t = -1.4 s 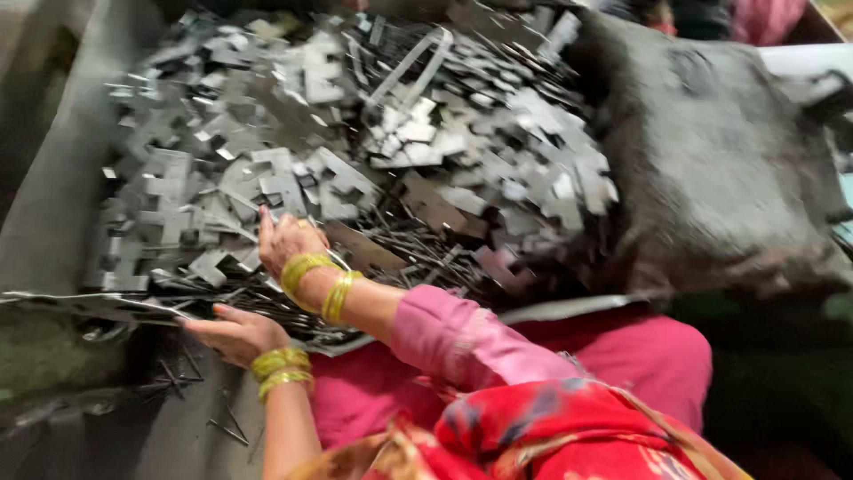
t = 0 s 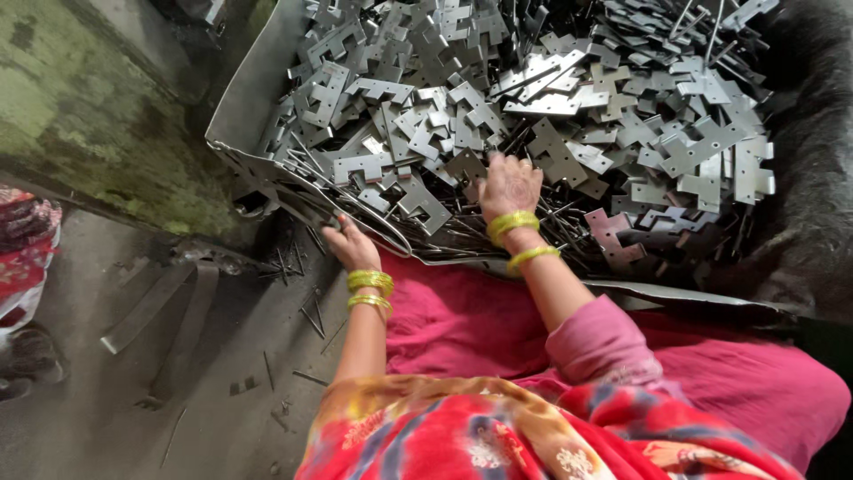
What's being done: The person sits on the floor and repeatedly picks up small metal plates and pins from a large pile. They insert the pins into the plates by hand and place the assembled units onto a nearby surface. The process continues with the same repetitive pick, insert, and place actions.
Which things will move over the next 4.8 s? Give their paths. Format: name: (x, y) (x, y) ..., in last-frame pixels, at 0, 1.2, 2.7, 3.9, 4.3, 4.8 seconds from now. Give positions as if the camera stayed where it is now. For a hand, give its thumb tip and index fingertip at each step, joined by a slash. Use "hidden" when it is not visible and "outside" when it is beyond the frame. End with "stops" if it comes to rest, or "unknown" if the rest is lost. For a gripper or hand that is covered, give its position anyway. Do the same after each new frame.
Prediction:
notched steel hinge plate: (467, 169) (544, 187) (648, 269) (831, 176) outside hidden
left hand: (342, 213)/(336, 219) (509, 271)/(499, 248) (566, 201)/(567, 194) (449, 228)/(434, 216) (457, 216)/(455, 218) (531, 270)/(536, 248)
right hand: (484, 178)/(494, 158) (563, 199)/(563, 200) (641, 256)/(635, 240) (829, 219)/(836, 217) outside (577, 184)/(570, 179)

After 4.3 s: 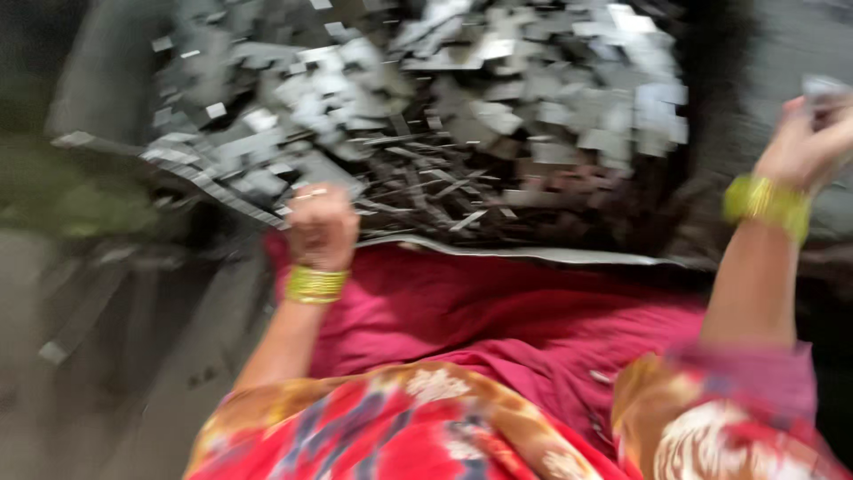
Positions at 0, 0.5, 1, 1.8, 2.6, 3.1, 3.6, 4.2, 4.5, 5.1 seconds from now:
notched steel hinge plate: (460, 113) (460, 113) (460, 113) (445, 139) (514, 196) (652, 130) (799, 126) stops
notched steel hinge plate: hidden hidden hidden (289, 217) (486, 236) hidden hidden hidden hidden hidden
notched steel hinge plate: hidden hidden hidden hidden hidden hidden hidden (503, 125) (539, 141) (454, 158)
left hand: (341, 199)/(339, 201) (404, 253)/(405, 230) (433, 118)/(427, 108) (282, 201)/(276, 198) (494, 223)/(496, 219) (323, 144)/(289, 137) (239, 105)/(229, 105) (395, 205)/(393, 201) (417, 165)/(404, 172) (429, 114)/(430, 109)
right hand: (797, 79)/(780, 95) (466, 152)/(461, 147) (458, 163)/(462, 164) (463, 156)/(466, 154) (514, 178)/(518, 160) (657, 154)/(669, 145) (709, 88)/(750, 75) (511, 133)/(514, 97) (528, 157)/(541, 124) (452, 176)/(464, 182)

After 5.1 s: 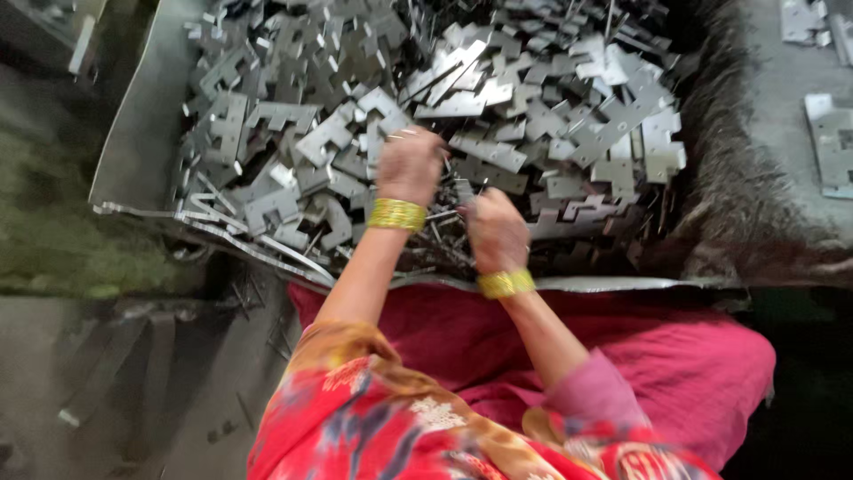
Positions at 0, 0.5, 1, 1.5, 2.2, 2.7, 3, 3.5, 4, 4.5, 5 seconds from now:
notched steel hinge plate: (465, 195) (532, 251) (486, 253) (483, 239) (686, 144) outside stops
steel hinge pin: hidden (513, 269) (479, 261) hidden hidden hidden hidden hidden hidden hidden hidden
notched steel hinge plate: hidden hidden (416, 206) (467, 264) hidden hidden hidden hidden hidden hidden hidden
notched steel hinge plate: hidden hidden hidden hidden hidden hidden hidden (431, 192) (540, 234) (469, 253) (472, 270)
notched steel hinge plate: hidden hidden hidden hidden hidden hidden hidden hidden hidden (446, 246) (460, 265)
left hand: (437, 154)/(437, 150) (449, 174)/(444, 163) (402, 180)/(401, 179) (469, 238)/(444, 217) (372, 245)/(337, 227) (391, 219)/(388, 227) (424, 263)/(424, 219) (391, 216)/(388, 207) (434, 143)/(434, 125) (434, 277)/(420, 243) (441, 278)/(452, 256)
right hand: (463, 211)/(475, 216) (530, 237)/(532, 223) (483, 228)/(467, 224) (482, 226)/(472, 220) (690, 181)/(687, 177) (578, 204)/(605, 164) (418, 274)/(408, 252) (449, 197)/(449, 193) (543, 211)/(537, 208) (475, 217)/(455, 219) (488, 261)/(489, 222)

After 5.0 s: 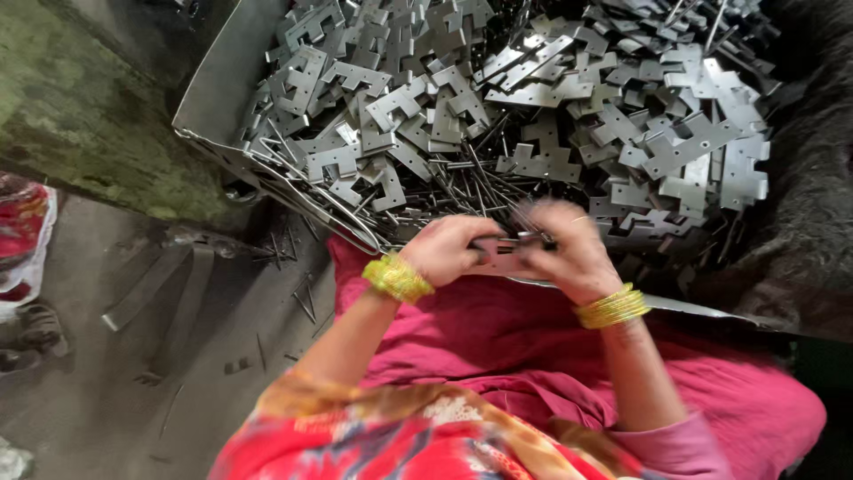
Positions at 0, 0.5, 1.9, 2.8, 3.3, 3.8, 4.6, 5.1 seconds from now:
notched steel hinge plate: (509, 256) (779, 170) hidden hidden hidden hidden hidden hidden
notched steel hinge plate: (538, 164) (538, 164) (538, 164) (495, 243) (498, 265) outside hidden hidden
notched steel hinge plate: hidden hidden (390, 200) (395, 221) (395, 221) (399, 191) hidden hidden
notched steel hinge plate: hidden hidden hidden hidden hidden hidden (524, 172) (551, 173)
left hand: (477, 259)/(491, 239) (370, 178)/(355, 165) (424, 222)/(423, 219) (475, 231)/(471, 222) (476, 270)/(477, 256) (407, 219)/(390, 203) (441, 234)/(426, 223) (444, 185)/(440, 178)
right hand: (528, 250)/(536, 211) (771, 194)/(816, 190) (459, 150)/(459, 150) (534, 216)/(505, 213) (510, 242)/(529, 205) outside (506, 177)/(496, 182) (550, 155)/(554, 169)

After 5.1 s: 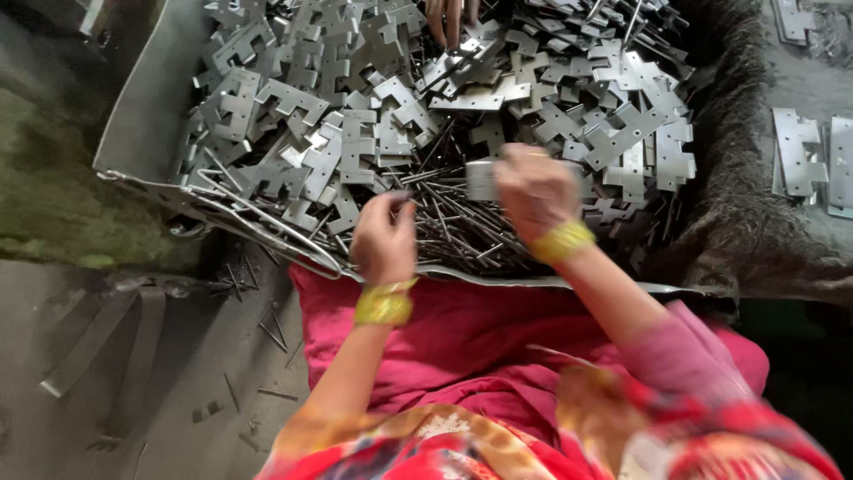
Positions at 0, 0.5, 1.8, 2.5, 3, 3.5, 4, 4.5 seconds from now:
notched steel hinge plate: (513, 180) (640, 250) (505, 267) (453, 238) (447, 230) (442, 247) (569, 210) hidden
left hand: (408, 206)/(402, 199) (508, 181)/(482, 160) (501, 233)/(496, 223) (427, 252)/(420, 244) (407, 225)/(404, 213) (435, 262)/(437, 246) (359, 190)/(331, 195) (352, 181)/(304, 160)
right hand: (510, 162)/(516, 176) (663, 219)/(647, 220) (539, 235)/(507, 224) (475, 213)/(449, 212) (476, 204)/(446, 199) (444, 228)/(434, 218) (596, 227)/(596, 207) (780, 158)/(846, 160)

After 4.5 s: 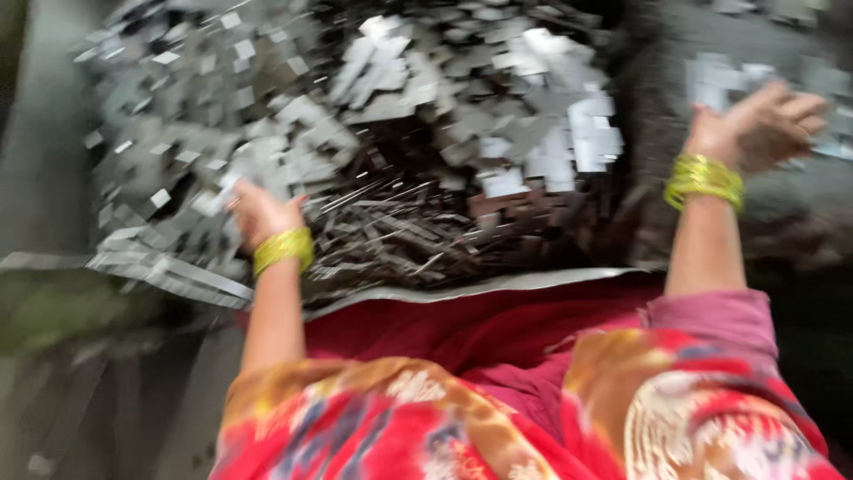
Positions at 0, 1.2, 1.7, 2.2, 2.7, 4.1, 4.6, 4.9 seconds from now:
notched steel hinge plate: hidden (553, 185) (513, 255) (446, 269) (407, 290) hidden hidden hidden
notched steel hinge plate: hidden hidden (423, 219) (433, 272) (400, 287) hidden hidden hidden
notched steel hinge plate: hidden hidden hidden hidden hidden (387, 185) (581, 181) (593, 233)
left hand: (301, 200)/(247, 187) (452, 202)/(448, 194) (398, 235)/(390, 212) (423, 301)/(407, 283) (386, 307)/(392, 288) (315, 282)/(314, 269) (497, 220)/(485, 212) (461, 220)/(449, 222)
right hand: (710, 115)/(769, 108) (556, 167)/(541, 163) (509, 241)/(503, 229) (444, 250)/(437, 245) (426, 288)/(423, 258) (404, 212)/(413, 208) (603, 178)/(602, 183) (601, 208)/(594, 210)

